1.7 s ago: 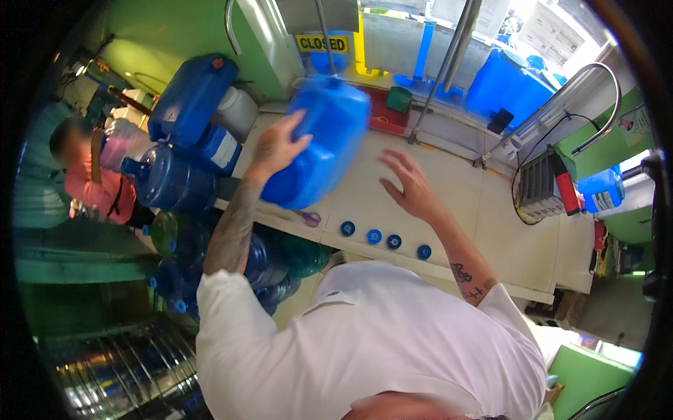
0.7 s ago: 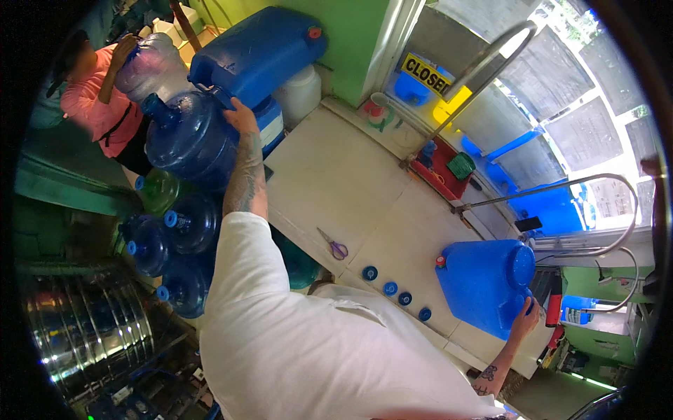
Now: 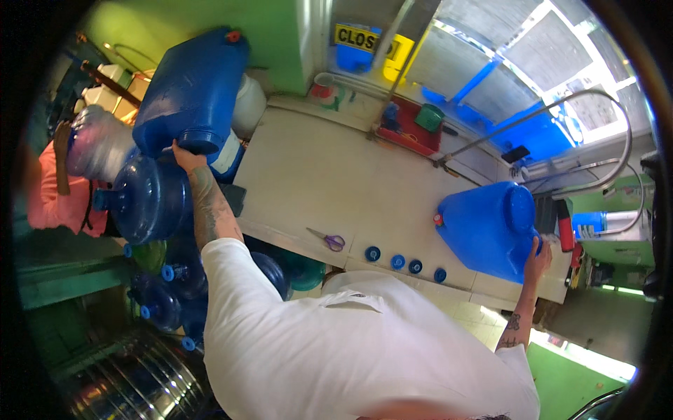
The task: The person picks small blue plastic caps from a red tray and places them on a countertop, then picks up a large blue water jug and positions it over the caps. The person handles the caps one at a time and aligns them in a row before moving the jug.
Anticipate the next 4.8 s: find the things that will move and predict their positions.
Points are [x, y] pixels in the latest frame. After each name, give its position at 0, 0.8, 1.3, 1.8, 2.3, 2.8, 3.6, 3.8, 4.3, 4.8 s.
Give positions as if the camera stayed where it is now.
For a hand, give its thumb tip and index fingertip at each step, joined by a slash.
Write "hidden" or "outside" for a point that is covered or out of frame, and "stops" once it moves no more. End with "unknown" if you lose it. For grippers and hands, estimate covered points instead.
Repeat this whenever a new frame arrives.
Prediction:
large blue water jug: [486, 229] [486, 225] [486, 234] [511, 241] [527, 250] [511, 242] [488, 234] [489, 236] [482, 229] [487, 242]
large darker blue water jug: [192, 92] [325, 155] [449, 198] [440, 199] [440, 199] [440, 199] [440, 199] [440, 199] [463, 223] [487, 230]
blue jug with white label: [226, 157] [226, 157] [226, 157] [226, 157] [212, 140] [210, 130] [316, 165] [357, 167] [382, 168] [382, 168]
large round blue jug lid: [519, 209] [519, 209] [519, 209] [519, 209] [519, 209] [519, 209] [519, 209] [519, 209] [519, 209] [502, 232]
left hand: [178, 136]/[171, 136] [284, 132]/[275, 129] [470, 188]/[452, 175] [253, 103]/[241, 101] [200, 112]/[175, 127] [199, 111]/[178, 110] [304, 126]/[285, 103] [357, 124]/[344, 101] [500, 225]/[503, 195] [519, 222]/[514, 208]
right hand: [537, 238]/[542, 239] [530, 235]/[539, 230] [536, 241]/[540, 235] [545, 241]/[543, 238] [550, 247]/[545, 246] [545, 243]/[543, 238] [526, 243]/[538, 233] [528, 244]/[539, 235] [526, 236]/[536, 224] [529, 245]/[535, 231]

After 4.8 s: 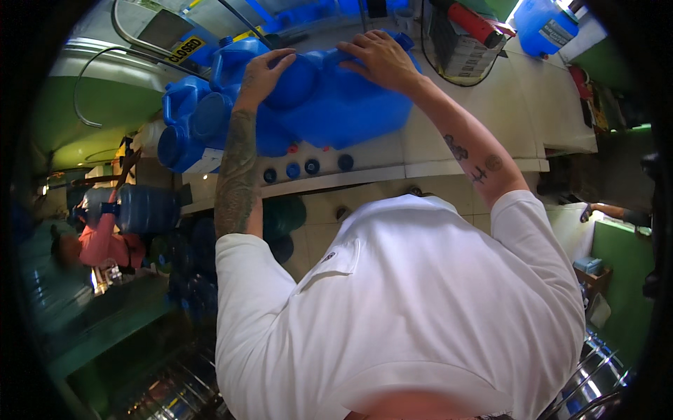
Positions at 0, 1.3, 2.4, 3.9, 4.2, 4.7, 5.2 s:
large blue water jug: [339, 100] [355, 96] [355, 96] [345, 88] [316, 79] [287, 96] [343, 86]
blue jug with white label: [187, 128] [187, 128] [187, 128] [202, 129] [199, 129] [171, 142] [164, 141]
small dark blue cap: [269, 175] [272, 175] [469, 149] hidden hidden [490, 149] [490, 149]
small light blue cap: [293, 170] [293, 170] [485, 155] hidden hidden [501, 150] [501, 150]
small dark blue cap: [312, 166] [312, 166] [494, 149] hidden hidden hidden hidden
small blue cap: [345, 162] [345, 163] [509, 152] hidden hidden [517, 152] [517, 152]
large round blue jug lid: [291, 82] [284, 78] [284, 78] [284, 78] [284, 78] [284, 78] [294, 67]
left hand: [293, 59]/[292, 53] [296, 180]/[284, 168] [479, 171]/[476, 155] [181, 113]/[167, 116] [179, 121]/[174, 116] [154, 114]/[148, 107] [278, 60]/[277, 50]
right hand: [342, 65]/[340, 46] [353, 191]/[345, 175] [489, 175]/[487, 159] [356, 54]/[360, 37] [306, 50]/[313, 34] [280, 70]/[281, 54] [345, 56]/[347, 40]

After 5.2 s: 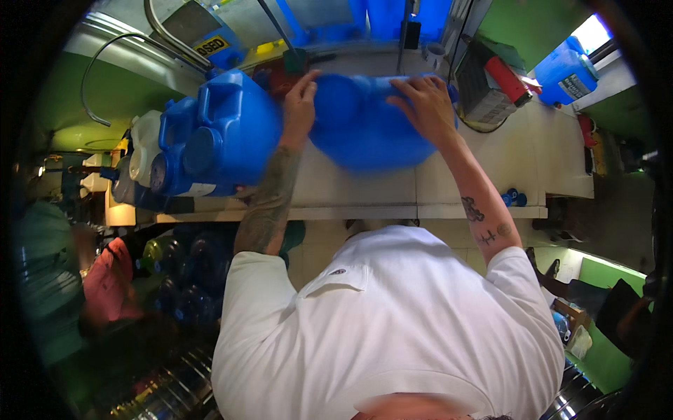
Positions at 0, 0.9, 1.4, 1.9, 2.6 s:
large blue water jug: [373, 123] [375, 120] [378, 122] [393, 110] [380, 117]
large round blue jug lid: [336, 101] [364, 94] [418, 200] [425, 211] hidden
left hand: [318, 88]/[317, 76] [388, 73]/[378, 57] [407, 99]/[398, 80] [288, 94]/[289, 83] [310, 133]/[317, 129]
right hand: [390, 100]/[394, 82] [406, 119]/[406, 99] [430, 204]/[436, 199] [460, 198]/[474, 184] [391, 176]/[433, 146]

